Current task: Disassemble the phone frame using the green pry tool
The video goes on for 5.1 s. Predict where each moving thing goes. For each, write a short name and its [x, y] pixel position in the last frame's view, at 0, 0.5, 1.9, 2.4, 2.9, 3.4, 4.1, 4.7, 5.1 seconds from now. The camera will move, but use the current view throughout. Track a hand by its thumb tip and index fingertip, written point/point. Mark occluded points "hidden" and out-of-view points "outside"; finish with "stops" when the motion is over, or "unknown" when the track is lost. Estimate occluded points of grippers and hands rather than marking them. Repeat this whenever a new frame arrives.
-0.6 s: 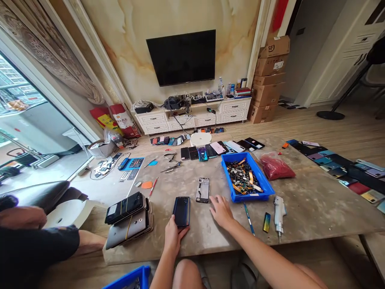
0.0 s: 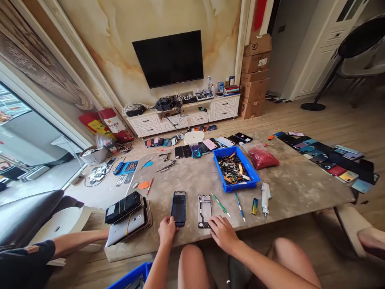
dark blue phone back cover: [179, 208] [181, 216] stops
silver phone frame: [205, 210] [209, 210] [200, 188] [200, 211] [187, 236] [205, 240] [208, 250] [214, 253] [215, 252]
green pry tool: [220, 204] [220, 204] [220, 204] [220, 204] [226, 212] outside outside outside outside
white electric screwdriver: [265, 198] [265, 198] [268, 199] [272, 213] stops
left hand: [174, 215]/[174, 216] [189, 217]/[192, 221] [186, 183]/[203, 171] [185, 201]/[204, 192] [163, 226]/[193, 215] [180, 230]/[205, 209] [185, 241]/[210, 222] [200, 239]/[219, 234] [201, 238]/[217, 237]
right hand: [211, 232]/[209, 226] [212, 222]/[212, 219] [265, 195]/[269, 195] [221, 210]/[224, 208] [218, 208]/[223, 209] outside outside outside outside

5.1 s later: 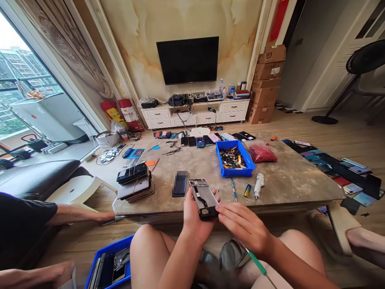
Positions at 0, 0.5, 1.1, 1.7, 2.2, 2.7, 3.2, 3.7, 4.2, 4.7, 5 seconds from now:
silver phone frame: [204, 198] [201, 192] [194, 195] [193, 196] [196, 201] [206, 214] [186, 204] [180, 205] [185, 205] [172, 204] [177, 201]
green pry tool: [251, 255] [261, 180] [242, 165] [251, 226] [261, 216] [246, 193] [248, 202] [240, 206] [228, 188] [221, 195] [216, 207]
left hand: [194, 188]/[207, 187] [189, 182]/[205, 176] [180, 184]/[200, 178] [179, 187]/[196, 177] [182, 191]/[202, 182] [195, 208]/[212, 211] [177, 197]/[184, 188] [169, 200]/[179, 191] [172, 199]/[184, 191] [159, 199]/[175, 191] [165, 203]/[185, 199]
right hand: [229, 226]/[218, 219] [242, 168]/[242, 165] [239, 159]/[232, 166] [231, 226]/[225, 223] [246, 206]/[236, 229] [217, 192]/[217, 196] [223, 198]/[223, 207] [218, 202]/[220, 207] [212, 186]/[215, 192] [210, 195]/[211, 204] [204, 209]/[208, 219]

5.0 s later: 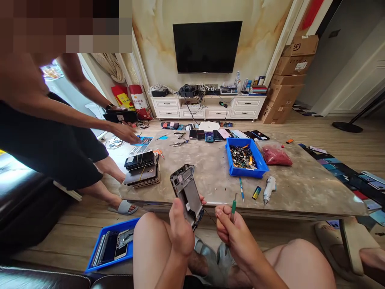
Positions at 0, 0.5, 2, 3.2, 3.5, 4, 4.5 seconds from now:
silver phone frame: [188, 196] [196, 194] [200, 197] [193, 218] [213, 222] [224, 220] [216, 222]
green pry tool: [233, 209] [235, 216] hidden [252, 167] [275, 197] [276, 214] [272, 214]
left hand: [175, 197]/[195, 194] [188, 196]/[201, 194] [187, 191]/[208, 192] [180, 205]/[204, 205] [200, 211]/[231, 212] [213, 208]/[247, 221] [209, 210]/[235, 221]
right hand: [217, 208]/[218, 218] [215, 216]/[222, 231] unknown

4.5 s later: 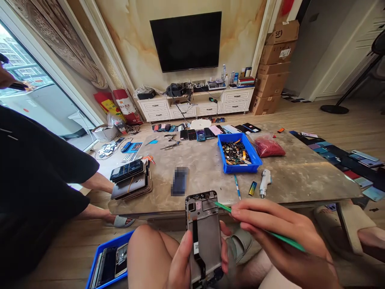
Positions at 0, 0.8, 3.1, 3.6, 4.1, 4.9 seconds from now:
silver phone frame: [205, 239] [209, 232] hidden hidden [217, 250] [215, 238]
green pry tool: [262, 228] [239, 227] [301, 231] [299, 265] [285, 251] [281, 246]
left hand: [195, 226]/[226, 234] [197, 215]/[227, 231] unknown
right hand: [249, 221]/[236, 216] [238, 227]/[223, 213] [242, 213]/[230, 215] [230, 235]/[234, 232] [231, 226]/[234, 225] [234, 218]/[233, 221]

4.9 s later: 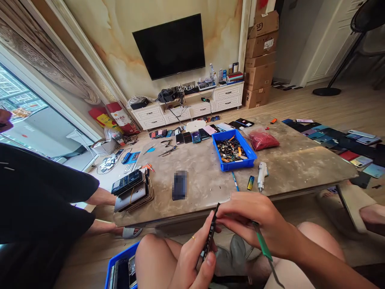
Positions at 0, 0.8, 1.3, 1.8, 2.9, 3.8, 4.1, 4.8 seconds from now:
silver phone frame: [209, 239] [201, 254] [203, 267] [211, 273] [213, 253] [221, 274] [223, 282] [221, 288]
green pry tool: [261, 240] [226, 216] [270, 233] [272, 261] [254, 279] [263, 204] [271, 217] [283, 233]
left hand: [212, 255]/[212, 222] [196, 247]/[215, 242] [184, 249]/[225, 252] [195, 262]/[228, 262] [205, 255]/[212, 248] [202, 270]/[237, 267] outside/[231, 272] outside/[223, 272]
right hand: [221, 218]/[219, 222] [201, 219]/[203, 219] [254, 221]/[230, 227] [235, 250]/[218, 242] [228, 249]/[212, 227] [234, 215]/[230, 218] [241, 241]/[235, 247] [253, 267]/[243, 266]

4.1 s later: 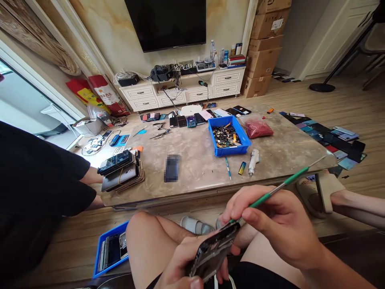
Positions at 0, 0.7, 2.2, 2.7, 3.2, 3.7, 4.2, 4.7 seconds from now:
silver phone frame: [214, 253] [212, 259] [211, 246] [208, 240] [205, 246] [199, 249] [198, 244] [194, 245]
green pry tool: [274, 191] [287, 206] [265, 192] [232, 175] [222, 181] [213, 182] [216, 179] [215, 182]
left hand: [197, 283]/[222, 244] outside/[215, 244] [199, 266]/[226, 250] [207, 232]/[225, 231] [208, 241]/[221, 245] [201, 244]/[214, 247] [201, 236]/[212, 240] [197, 236]/[204, 235]
right hand: [239, 214]/[232, 220] [251, 238]/[240, 238] [228, 213]/[223, 218] [214, 195]/[216, 198] [209, 200]/[213, 202] [204, 202]/[206, 204] [205, 198]/[205, 199] [199, 199]/[200, 199]

